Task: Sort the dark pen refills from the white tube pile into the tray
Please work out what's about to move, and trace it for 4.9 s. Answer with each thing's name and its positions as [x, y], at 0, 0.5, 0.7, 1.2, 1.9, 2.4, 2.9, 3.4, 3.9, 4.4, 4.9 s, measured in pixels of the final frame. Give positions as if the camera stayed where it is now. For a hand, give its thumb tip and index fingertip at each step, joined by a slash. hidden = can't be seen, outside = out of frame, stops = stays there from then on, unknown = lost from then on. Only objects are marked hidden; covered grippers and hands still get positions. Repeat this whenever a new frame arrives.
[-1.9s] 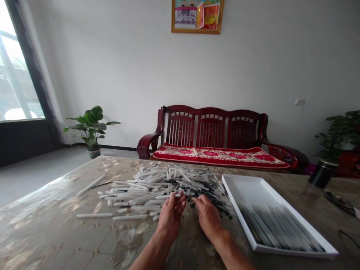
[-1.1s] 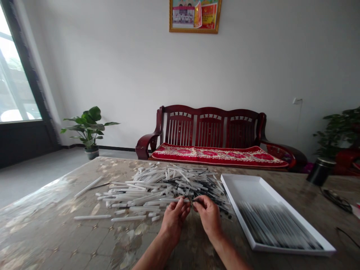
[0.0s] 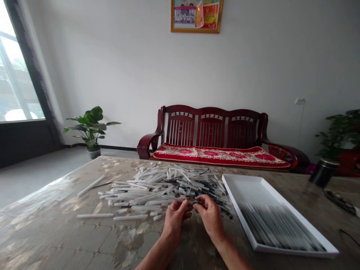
translucent white pen tube: [179, 200] [182, 201] [184, 202] [183, 201] [183, 201] [184, 201] [183, 198] [168, 190] [172, 185] [173, 184] [171, 187]
left hand: [189, 200]/[186, 200] [191, 202]/[189, 201] [191, 201]/[189, 201] [192, 201]/[189, 201] [192, 202]/[190, 203] [193, 203]/[191, 204] [190, 200]/[190, 202] [176, 193]/[179, 196] [176, 191]/[175, 189] [171, 193]/[173, 190] [170, 193]/[172, 191]
right hand: [194, 203]/[194, 202] [197, 199]/[195, 211] [198, 198]/[195, 210] [196, 200]/[196, 211] [196, 199]/[197, 210] [196, 197]/[196, 214] [195, 197]/[194, 215] [201, 203]/[195, 200] [202, 207]/[194, 209] [197, 205]/[188, 199] [194, 209]/[181, 201]

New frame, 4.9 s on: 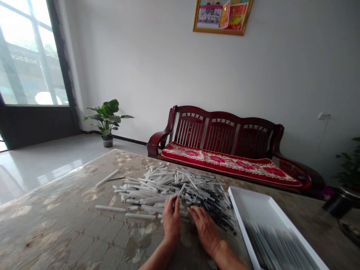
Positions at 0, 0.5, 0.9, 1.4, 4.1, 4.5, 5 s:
translucent white pen tube: [179, 194] [183, 198] [183, 199] [194, 204] hidden hidden hidden
left hand: [179, 200]/[179, 197] [180, 204]/[181, 200] [179, 205]/[181, 201] [185, 210]/[188, 207] [193, 238]/[197, 238] [196, 238]/[197, 239] [186, 225]/[189, 230]
right hand: [198, 218]/[187, 208] [193, 206]/[187, 204] [197, 208]/[190, 206] [205, 198]/[205, 197] unknown

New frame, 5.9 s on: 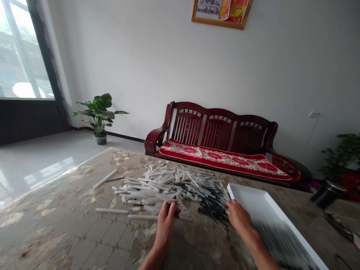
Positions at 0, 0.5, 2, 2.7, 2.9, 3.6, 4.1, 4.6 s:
translucent white pen tube: [170, 201] [173, 200] [180, 204] [177, 202] stops
dark pen refill: hidden hidden hidden hidden hidden [211, 208] [192, 209] [194, 207]
left hand: [175, 202]/[176, 204] [178, 198]/[176, 200] [184, 203]/[183, 205] stops
right hand: [227, 209]/[223, 210] [226, 207]/[223, 208] [189, 212]/[192, 211] [220, 215]/[215, 214] [219, 214]/[215, 214] [210, 208]/[207, 209] [193, 210]/[190, 212] [195, 209]/[191, 208]

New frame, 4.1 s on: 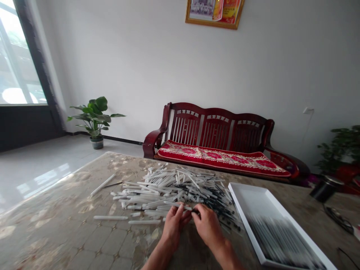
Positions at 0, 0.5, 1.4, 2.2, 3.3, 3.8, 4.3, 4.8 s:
right hand: [195, 212]/[192, 214] [198, 211]/[193, 210] [196, 210]/[192, 209] [194, 204]/[191, 214] [194, 205]/[192, 214] [194, 205]/[192, 216] [193, 205]/[193, 217] [197, 205]/[194, 215]

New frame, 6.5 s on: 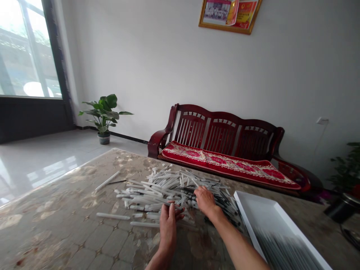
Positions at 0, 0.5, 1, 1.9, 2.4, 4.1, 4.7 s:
translucent white pen tube: [170, 202] [172, 203] [183, 200] [202, 211] [200, 215] hidden hidden
left hand: [174, 202]/[174, 203] [177, 203]/[177, 204] [186, 211]/[188, 211] [189, 219]/[194, 217] [189, 220]/[193, 218] [174, 205]/[174, 203] [174, 202]/[174, 199]
right hand: [197, 197]/[194, 197] [204, 200]/[199, 196] [211, 203]/[212, 202] [211, 207]/[208, 206] [207, 211]/[204, 212] unknown

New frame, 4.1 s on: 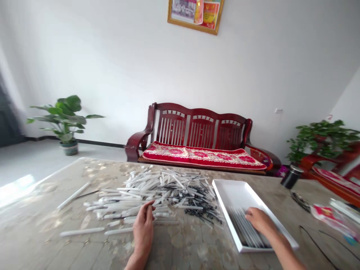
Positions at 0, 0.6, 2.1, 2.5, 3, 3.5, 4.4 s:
translucent white pen tube: hidden hidden [155, 201] [148, 203] [152, 202] [162, 204] [159, 203]
dark pen refill: hidden hidden hidden [190, 205] [190, 204] [181, 204] [179, 201]
left hand: [151, 205]/[152, 203] [151, 202]/[152, 199] [156, 200]/[155, 200] [151, 199]/[149, 201] [154, 200]/[153, 202] [166, 202]/[163, 204] [161, 200]/[158, 202]

